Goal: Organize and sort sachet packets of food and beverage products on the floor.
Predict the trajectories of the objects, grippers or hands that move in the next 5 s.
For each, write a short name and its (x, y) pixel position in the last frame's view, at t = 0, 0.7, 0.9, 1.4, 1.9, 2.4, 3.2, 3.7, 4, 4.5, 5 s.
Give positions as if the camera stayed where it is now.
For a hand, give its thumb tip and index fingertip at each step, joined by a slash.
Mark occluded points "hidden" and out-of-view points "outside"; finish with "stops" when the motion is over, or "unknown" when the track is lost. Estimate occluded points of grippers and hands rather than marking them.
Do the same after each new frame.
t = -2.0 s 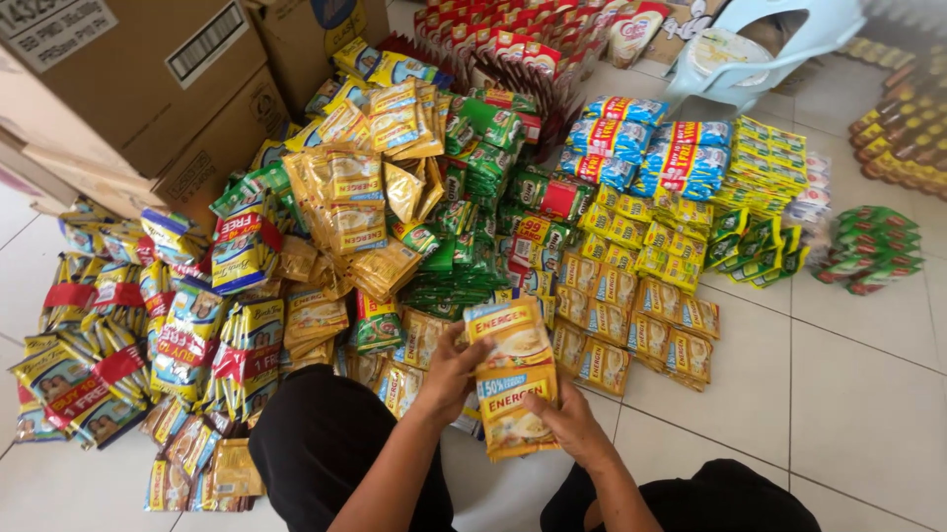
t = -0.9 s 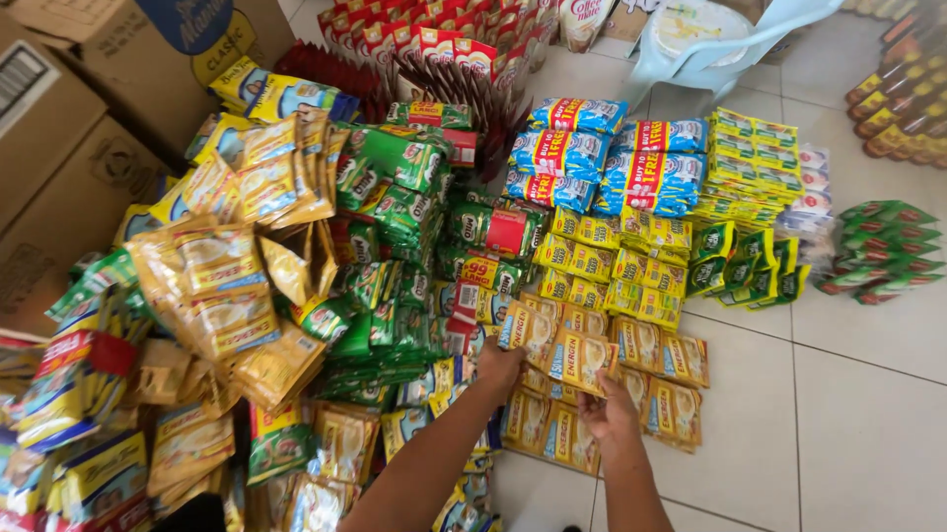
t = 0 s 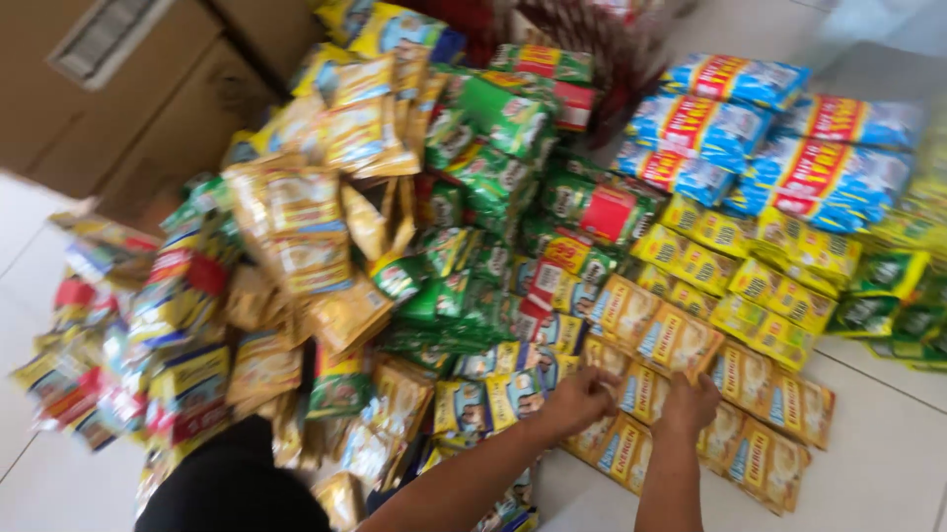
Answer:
stack of gold Energen sachets: (382, 426) (382, 426) (382, 426) (357, 413) (373, 440) (428, 489) outside outside outside outside (710, 492)
left hand: (611, 395)/(613, 383) (408, 479)/(407, 465) (382, 459)/(365, 446) (361, 424)/(363, 428) (402, 435)/(408, 432) (448, 491)/(457, 486) (427, 525)/(432, 469) (474, 521)/(490, 498) (631, 513)/(629, 474) (667, 509)/(662, 471) (672, 530)/(681, 480)
right hand: (678, 369)/(700, 375) (514, 406)/(517, 397) (444, 440)/(442, 430) (412, 477)/(412, 469) (423, 464)/(423, 465) (466, 486)/(472, 458) (538, 527)/(533, 496) outside/(574, 514) outside/(781, 516) outside (725, 516)/(737, 502)

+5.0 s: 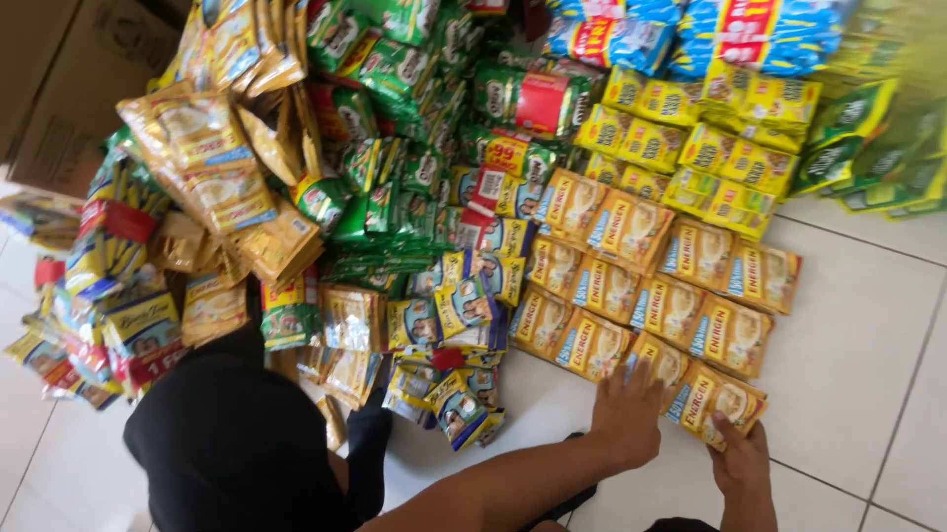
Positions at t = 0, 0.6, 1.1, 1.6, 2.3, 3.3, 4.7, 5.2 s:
stack of gold Energen sachets: (690, 387) (666, 364) stops
stack of gold Energen sachets: (351, 343) (351, 343) (351, 343) (351, 343) (360, 321) (399, 360) (449, 372) (580, 306)
left hand: (650, 428)/(656, 379) (523, 457)/(546, 452) (410, 415)/(408, 400) (337, 350)/(338, 344) (336, 330)/(335, 321) (367, 363)/(382, 355) (377, 348)/(393, 334) (507, 302)/(506, 284)
right hand: (714, 413)/(727, 398) (709, 406)/(761, 417) (604, 360)/(608, 333) (353, 383)/(362, 363) (347, 316)/(384, 279) (394, 337)/(421, 360) (510, 414)/(495, 392) (618, 335)/(668, 312)

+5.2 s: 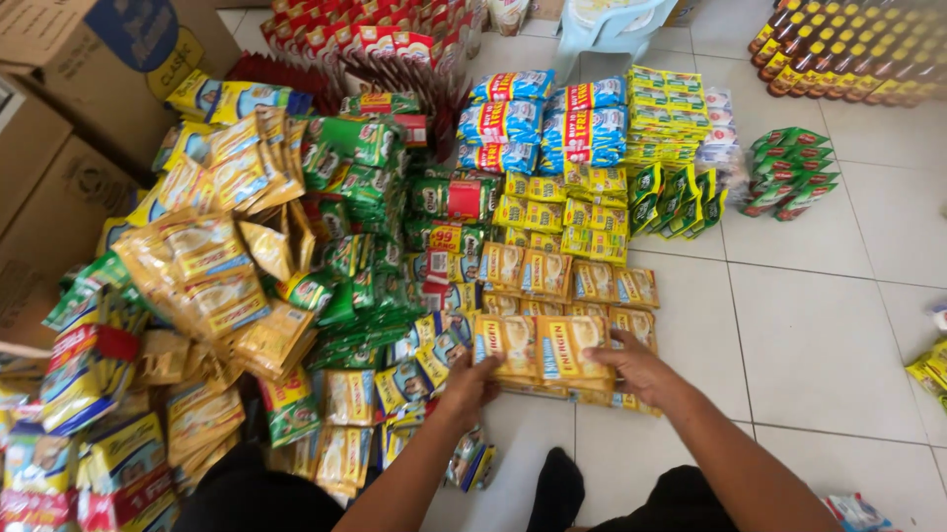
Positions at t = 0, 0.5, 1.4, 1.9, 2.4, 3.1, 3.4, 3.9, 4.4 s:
stack of gold Energen sachets: (543, 352) (626, 298) (616, 286) (598, 278) stops
stack of gold Energen sachets: (203, 417) (203, 417) (203, 417) (203, 417) (203, 417) (211, 405) (220, 390) (237, 406) (405, 436)
left hand: (497, 355)/(488, 346) (599, 296)/(573, 263) (579, 295)/(585, 273) (406, 405)/(415, 385) (239, 462)/(216, 445) (216, 418)/(203, 436) (212, 405)/(215, 426) (244, 404)/(247, 420) (386, 491)/(362, 501)
right hand: (586, 352)/(606, 334) (659, 299)/(662, 297) (650, 293)/(668, 283) (590, 318)/(581, 308) (396, 399)/(393, 391) (384, 455)/(387, 454) (401, 454)/(401, 452) (392, 452)/(396, 458) (446, 386)/(409, 400)

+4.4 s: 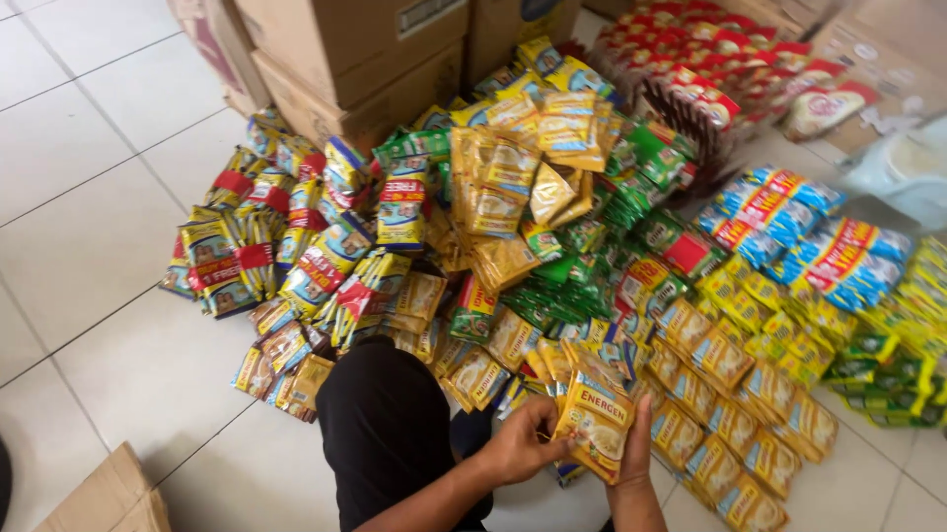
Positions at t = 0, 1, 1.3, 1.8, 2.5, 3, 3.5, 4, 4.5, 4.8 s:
stack of gold Energen sachets: (592, 411) (569, 416) (555, 387) (575, 388) (624, 402) (690, 376) (668, 362) (678, 373) stops
left hand: (573, 444)/(544, 436) (580, 397)/(572, 381) (561, 380)/(553, 362) (563, 370)/(568, 361) (609, 395)/(588, 385) (684, 360)/(670, 324) (657, 349)/(665, 337) (635, 378)/(649, 365) (451, 415)/(451, 413) (445, 396)/(438, 398)
right hand: (645, 395)/(597, 383) (577, 425)/(597, 384) (576, 418)/(616, 387) (626, 428)/(604, 400) (676, 427)/(657, 425) (723, 404)/(713, 407) (700, 388)/(690, 400) (691, 417)/(689, 424) (600, 393)/(606, 388) (516, 411)/(515, 403)

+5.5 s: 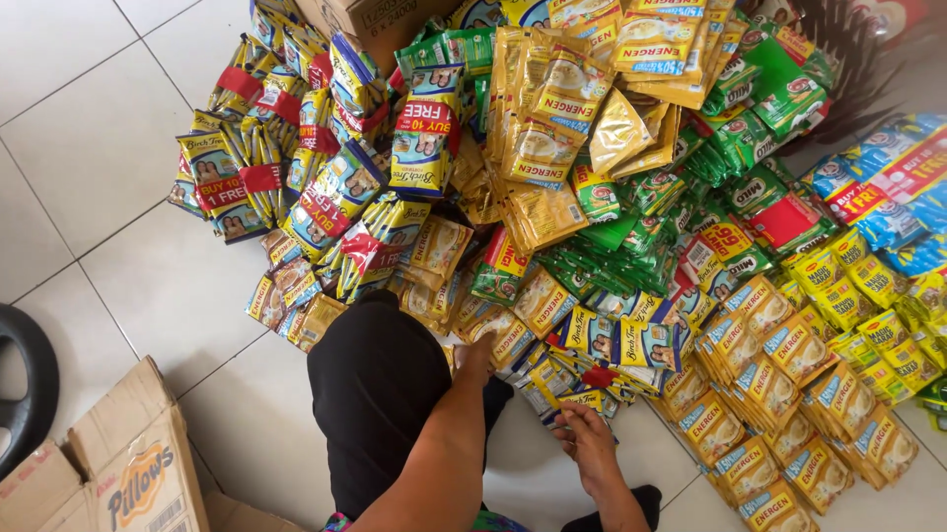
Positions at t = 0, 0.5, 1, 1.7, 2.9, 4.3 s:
stack of gold Energen sachets: (522, 321) (530, 318) (578, 405) (640, 448) (631, 469) (624, 484)
left hand: (494, 329)/(483, 336) (507, 329)/(509, 344) (582, 407)/(567, 390) (584, 414)/(578, 409) (588, 421)/(576, 400) (623, 470)/(618, 425)
right hand: (569, 414)/(564, 406) (570, 410)/(563, 408) (611, 417)/(589, 400) (667, 470)/(660, 433) (690, 493)/(669, 448) (633, 500)/(643, 444)

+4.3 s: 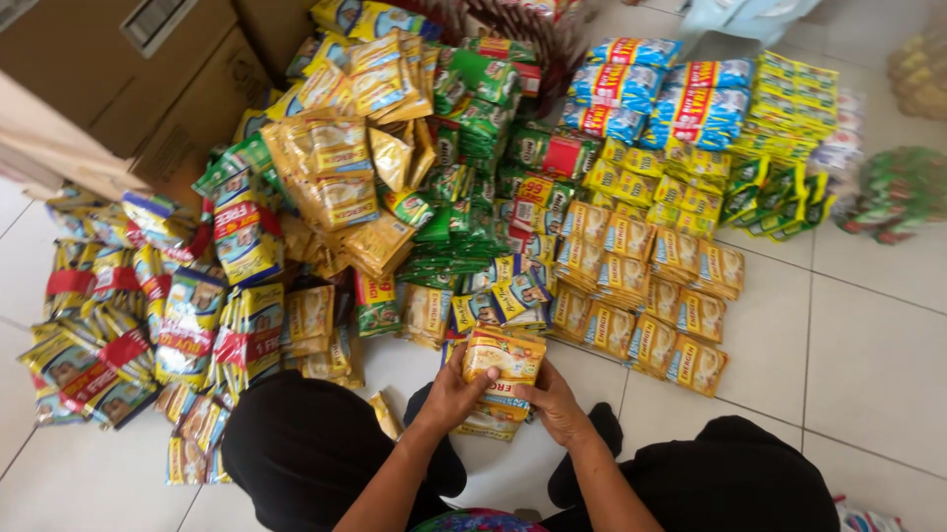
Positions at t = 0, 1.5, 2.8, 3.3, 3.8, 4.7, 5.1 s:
stack of gold Energen sachets: (500, 378) (698, 310) (676, 306) stops
yellow and blue Birch Tree sachet bundle: (496, 378) (496, 378) (496, 378) (484, 372) (473, 378) (491, 361) (485, 348)
left hand: (498, 370)/(487, 346) (668, 307)/(659, 283) (452, 384)/(431, 369) (458, 387)/(434, 367) (465, 378)/(440, 376) (448, 342)/(456, 339) (443, 332)/(445, 330)
right hand: (516, 387)/(516, 350) (711, 322)/(707, 325) (562, 327)/(561, 306) (521, 394)/(536, 368) (509, 402)/(508, 380) (547, 348)/(530, 349) (533, 351)/(525, 336)

